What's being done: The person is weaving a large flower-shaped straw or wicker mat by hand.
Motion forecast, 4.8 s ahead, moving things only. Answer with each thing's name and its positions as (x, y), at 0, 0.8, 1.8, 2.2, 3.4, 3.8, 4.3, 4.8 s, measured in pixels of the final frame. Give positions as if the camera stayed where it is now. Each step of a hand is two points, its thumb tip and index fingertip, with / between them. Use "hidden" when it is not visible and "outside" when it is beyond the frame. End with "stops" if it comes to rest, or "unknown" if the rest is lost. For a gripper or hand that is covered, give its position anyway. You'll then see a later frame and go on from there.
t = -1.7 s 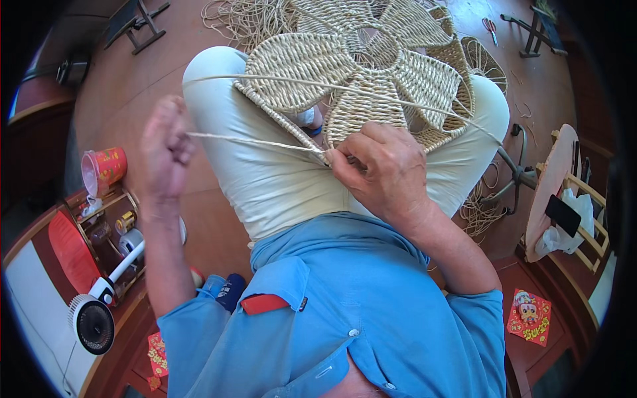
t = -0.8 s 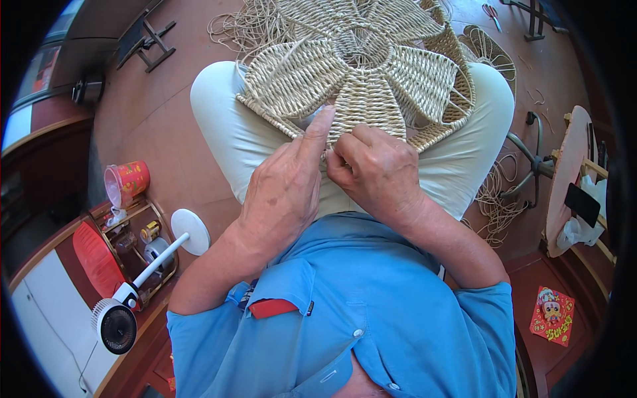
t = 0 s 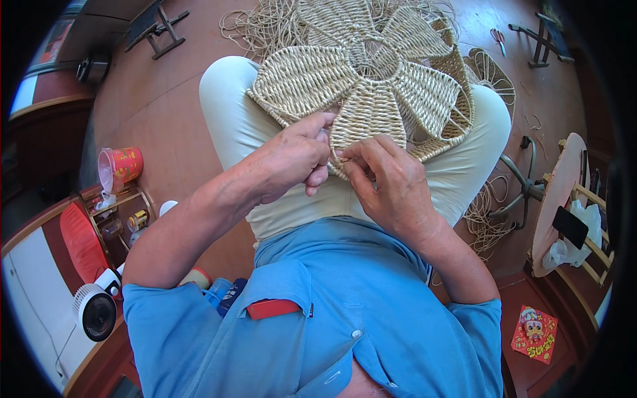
long strand of straw weaving cord: (338, 159) (331, 147) (236, 151) (252, 158) (332, 158) (344, 158) (349, 163) (263, 167)
left hand: (326, 155)/(337, 123) (321, 158)/(340, 120) (128, 149)/(131, 146) (152, 138)/(149, 134) (327, 165)/(329, 158) (330, 165)/(338, 156) (339, 163)/(345, 157) (357, 166)/(363, 158)
right hand: (353, 167)/(355, 158) (342, 168)/(341, 154) (501, 150)/(493, 151) (442, 185)/(435, 187) (401, 174)/(382, 154) (399, 174)/(378, 153) (397, 172)/(377, 155) (401, 167)/(386, 156)

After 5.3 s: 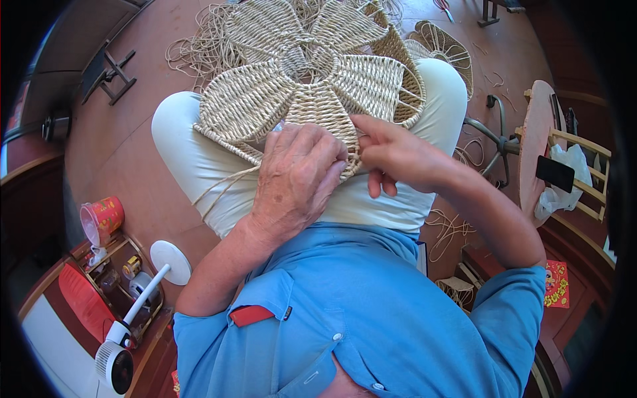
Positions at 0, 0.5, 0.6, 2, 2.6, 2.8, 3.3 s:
large flower-shaped woven straw basket: (309, 65) (309, 65) (309, 65) (311, 70) (316, 73) (322, 73) (325, 72)
long strand of straw weaving cord: (231, 179) (267, 107) (266, 122) (444, 171) (382, 162) (379, 165) (375, 164)
left hand: (337, 164)/(339, 157) (50, 139)/(58, 126) (51, 169)/(53, 165) (357, 164)/(339, 167) (359, 160)/(346, 159) (360, 161)/(350, 156) (366, 162)/(354, 156)
right hand: (365, 165)/(344, 149) (459, 103)/(431, 82) (505, 105)/(492, 94) (542, 155)/(539, 153) (389, 171)/(390, 158) (381, 173)/(384, 169) (376, 162)/(382, 159)

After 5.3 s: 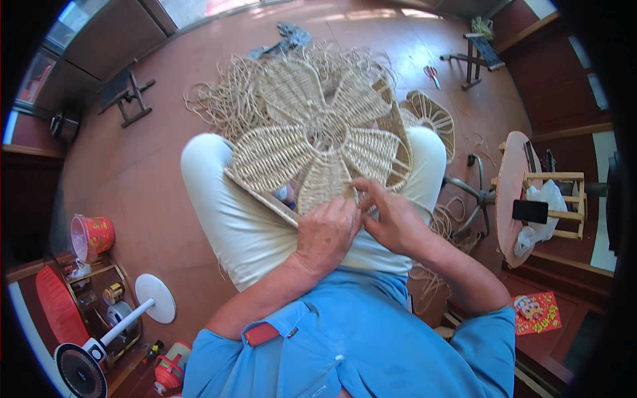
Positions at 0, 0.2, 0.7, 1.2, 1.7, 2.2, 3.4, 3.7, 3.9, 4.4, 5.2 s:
long strand of straw weaving cord: (362, 209) (363, 211) (412, 204) (408, 205) (408, 198) (410, 203) (266, 191) (229, 164) (246, 167) (274, 163) (350, 176)
left hand: (359, 211)/(347, 216) (357, 213)/(348, 215) (352, 217)/(344, 214) (347, 218)/(346, 210) (340, 213)/(341, 206) (340, 216)/(341, 209) (139, 145)/(143, 128) (36, 106)/(44, 93) (168, 112)/(170, 101) (320, 208)/(322, 202) (334, 172)/(341, 165)
right hand: (368, 217)/(357, 180) (369, 220)/(359, 178) (353, 215)/(344, 185) (351, 218)/(342, 197) (350, 212)/(338, 186) (352, 219)/(338, 194) (361, 215)/(366, 213) (359, 211)/(370, 204) (361, 212)/(373, 202) (361, 212)/(365, 209) (362, 210)/(363, 207)

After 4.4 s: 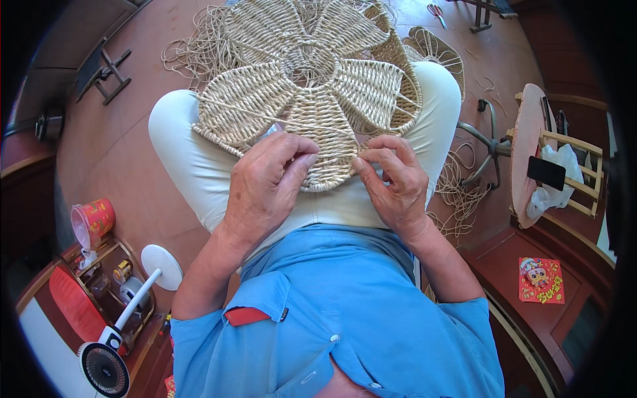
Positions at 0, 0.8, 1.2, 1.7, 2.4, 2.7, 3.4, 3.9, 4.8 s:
long strand of straw weaving cord: (249, 111) (344, 119) (358, 119) (351, 159) (355, 153) (353, 154) (354, 144) (304, 175) (294, 127)
left hand: (308, 159)/(310, 153) (323, 114)/(331, 105) (361, 103)/(365, 95) (332, 179)/(345, 160) (344, 173)/(344, 157) (337, 175)/(340, 159) (345, 172)/(349, 160) (267, 184)/(269, 159) (102, 169)/(109, 175)
right hand: (360, 161)/(364, 157) (361, 158)/(362, 155) (363, 157)/(361, 160) (357, 159)/(357, 168) (349, 159)/(355, 167) (345, 158)/(354, 167) (347, 169)/(349, 163) (364, 172)/(353, 122) (479, 94)/(468, 90)

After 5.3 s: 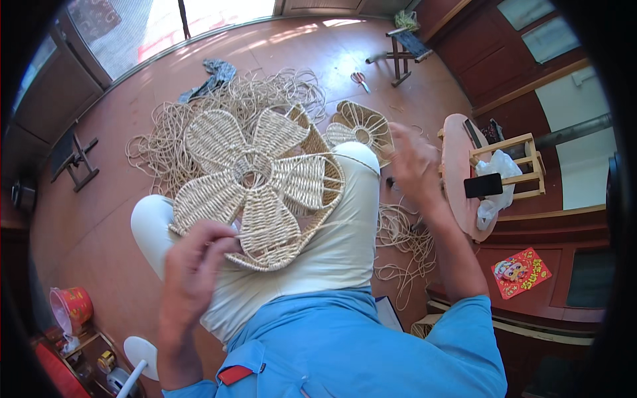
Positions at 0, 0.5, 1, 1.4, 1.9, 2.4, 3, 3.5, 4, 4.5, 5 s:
long strand of straw weaving cord: (353, 159) (291, 233) (319, 226) (317, 239) (311, 241) (365, 197) (349, 221) (351, 218) (259, 210) (223, 215) (194, 284)
left hand: (228, 240)/(231, 237) (273, 243)/(271, 235) (249, 246)/(251, 242) (224, 252)/(228, 245) (235, 252)/(234, 236) (252, 259)/(252, 224) (244, 256)/(247, 220) (252, 258)/(251, 223) (198, 279)/(195, 279) (112, 288)/(114, 292) (108, 294)/(111, 296)
right hand: (387, 153)/(393, 131) (307, 240)/(294, 226) (324, 229)/(322, 226) (326, 240)/(330, 235) (315, 245)/(318, 239) (299, 244)/(307, 241) (277, 251)/(274, 244) (270, 257)/(269, 250) (376, 87)/(365, 97) (357, 113)/(348, 117) (266, 251)/(271, 248)

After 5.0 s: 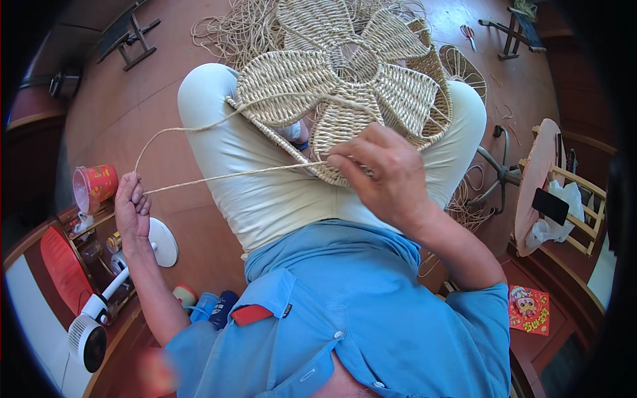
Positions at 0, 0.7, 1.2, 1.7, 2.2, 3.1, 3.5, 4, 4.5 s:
long strand of straw weaving cord: (234, 174) (197, 160) (233, 120) (232, 119) (228, 127) (225, 132) (333, 156) (222, 158) (204, 162)
left hand: (130, 175)/(134, 177) (73, 154)/(78, 151) (287, 179)/(287, 127) (295, 161)/(313, 108) (310, 160)/(316, 125) (308, 146)/(320, 117) (326, 151)/(342, 132) (117, 149)/(125, 143) (86, 152)/(89, 153)
right hand: (339, 159)/(346, 156) (320, 161)/(336, 164) (322, 161)/(335, 164) (319, 160)/(332, 162) (333, 171)/(337, 161) (340, 165)/(331, 156) (351, 162)/(354, 146) (477, 89)/(475, 72) (327, 159)/(341, 161)

